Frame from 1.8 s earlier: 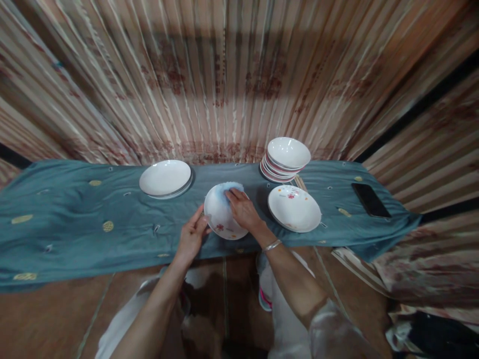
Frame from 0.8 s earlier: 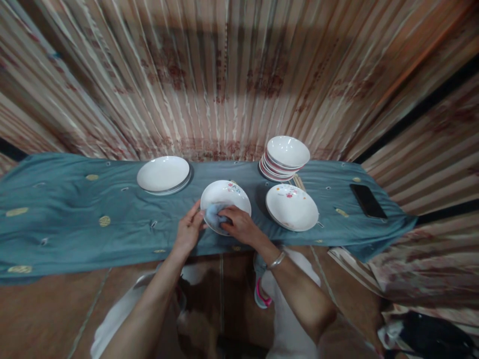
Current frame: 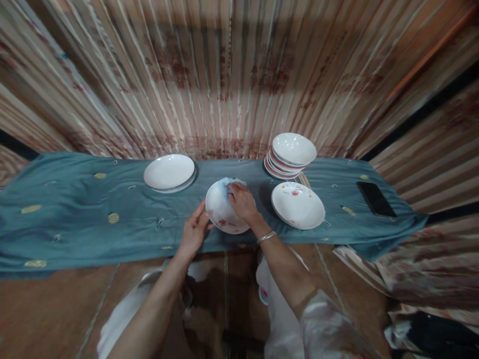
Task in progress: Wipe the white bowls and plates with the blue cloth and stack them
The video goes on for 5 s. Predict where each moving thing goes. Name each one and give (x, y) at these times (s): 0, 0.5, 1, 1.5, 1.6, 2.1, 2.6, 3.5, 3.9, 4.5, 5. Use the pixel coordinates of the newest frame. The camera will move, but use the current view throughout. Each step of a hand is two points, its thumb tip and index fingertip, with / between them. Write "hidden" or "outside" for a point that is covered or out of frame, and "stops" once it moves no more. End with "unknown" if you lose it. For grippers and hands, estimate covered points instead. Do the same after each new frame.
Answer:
light blue cloth: (225, 189) (237, 212) (213, 223) (204, 200) (206, 199) (232, 197) (221, 215) (234, 187) (240, 205) (220, 216) (212, 199)
left hand: (213, 211)/(207, 200) (212, 211)/(206, 200) (199, 211)/(207, 207) (215, 217)/(206, 204) (215, 217)/(205, 203) (215, 217)/(202, 203) (211, 211)/(203, 201) stops
right hand: (230, 194)/(225, 188) (243, 217)/(240, 217) (217, 228)/(209, 222) (212, 210)/(201, 197) (215, 206)/(205, 194) (236, 208)/(227, 199) (227, 224)/(216, 219) (232, 199)/(229, 195) (245, 214)/(242, 215) (225, 224)/(215, 215) (216, 204)/(209, 193)

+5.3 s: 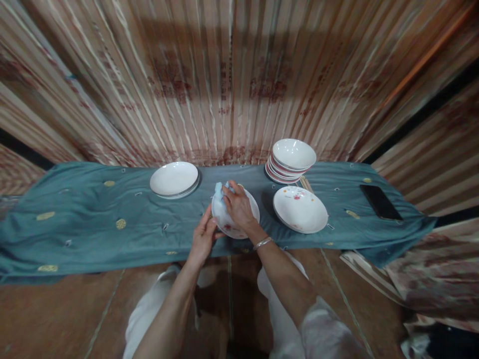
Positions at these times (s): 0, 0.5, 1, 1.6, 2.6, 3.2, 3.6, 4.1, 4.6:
light blue cloth: (220, 200) (238, 196) (242, 211) (221, 224) (210, 208) (212, 235) (213, 235) (204, 209) (230, 193)
left hand: (219, 217)/(212, 204) (215, 217)/(210, 207) (213, 219)/(210, 209) (212, 219)/(206, 211) (210, 221)/(209, 213) (209, 224)/(210, 213) (211, 225)/(210, 211) (216, 225)/(213, 216) (218, 224)/(212, 212)
right hand: (225, 196)/(219, 187) (245, 197)/(240, 192) (249, 217)/(245, 218) (232, 221)/(223, 220) (217, 209)/(210, 201) (221, 233)/(209, 235) (223, 233)/(210, 234) (211, 210)/(206, 207) (237, 194)/(233, 193)

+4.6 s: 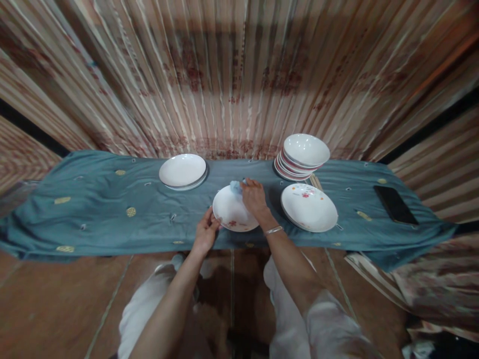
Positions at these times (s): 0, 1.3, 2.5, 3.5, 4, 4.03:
light blue cloth: (237, 187) (228, 218) (246, 209) (274, 188) (254, 186) (246, 186)
left hand: (224, 217)/(218, 205) (222, 216)/(217, 205) (230, 218)/(226, 206) (236, 214)/(237, 216) (226, 207)/(226, 207) (227, 207)/(226, 206)
right hand: (244, 189)/(240, 187) (234, 224)/(225, 213) (251, 207)/(245, 208) (280, 185)/(275, 178) (255, 190)/(250, 175) (249, 193)/(243, 177)

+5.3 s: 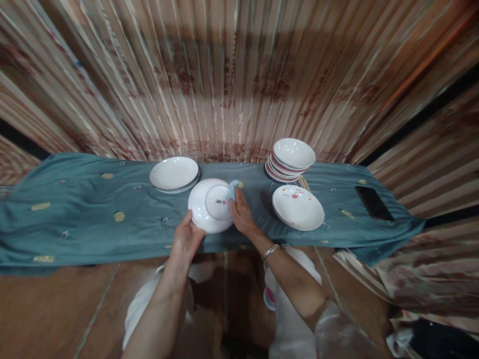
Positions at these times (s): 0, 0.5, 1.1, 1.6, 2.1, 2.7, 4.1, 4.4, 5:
light blue cloth: (234, 192) (231, 207) (211, 221) (191, 214) (193, 200) (215, 193) (199, 212) (192, 206) (194, 198)
left hand: (192, 210)/(196, 201) (190, 211)/(197, 202) (185, 214)/(201, 204) (185, 218)/(199, 208) (185, 216)/(199, 205) (192, 214)/(200, 204) (188, 218)/(199, 209) stops
right hand: (229, 200)/(233, 187) (222, 223)/(231, 203) (213, 243)/(203, 230) (193, 228)/(187, 224) (191, 209)/(189, 209) (216, 200)/(212, 191) (199, 230)/(191, 224) (191, 221)/(190, 220) (192, 207)/(191, 206)

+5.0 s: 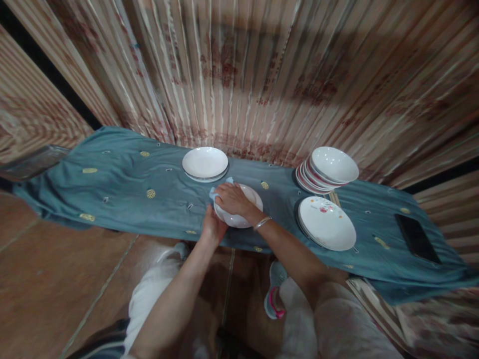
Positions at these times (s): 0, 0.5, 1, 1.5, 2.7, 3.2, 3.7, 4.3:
light blue cloth: (221, 188) (228, 184) (244, 185) (257, 199) (246, 225) (239, 223) (232, 216) (224, 207)
right hand: (217, 197)/(216, 196) (227, 187)/(224, 186) (246, 188)/(241, 183) (258, 199)/(254, 193) (243, 239)/(245, 222) (235, 244)/(230, 227) (229, 234)/(222, 222) (218, 221)/(214, 216)

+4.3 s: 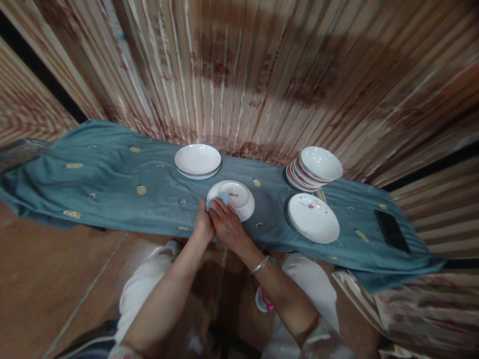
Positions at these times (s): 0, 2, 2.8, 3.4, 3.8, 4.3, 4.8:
light blue cloth: (217, 203) (227, 186) (243, 192) (246, 205) (241, 211) (233, 219) (228, 214)
right hand: (211, 217)/(207, 213) (231, 180)/(228, 181) (250, 192)/(247, 187) (251, 209)/(252, 200) (246, 218)/(249, 206) (237, 227)/(238, 214) (229, 223)/(225, 210)

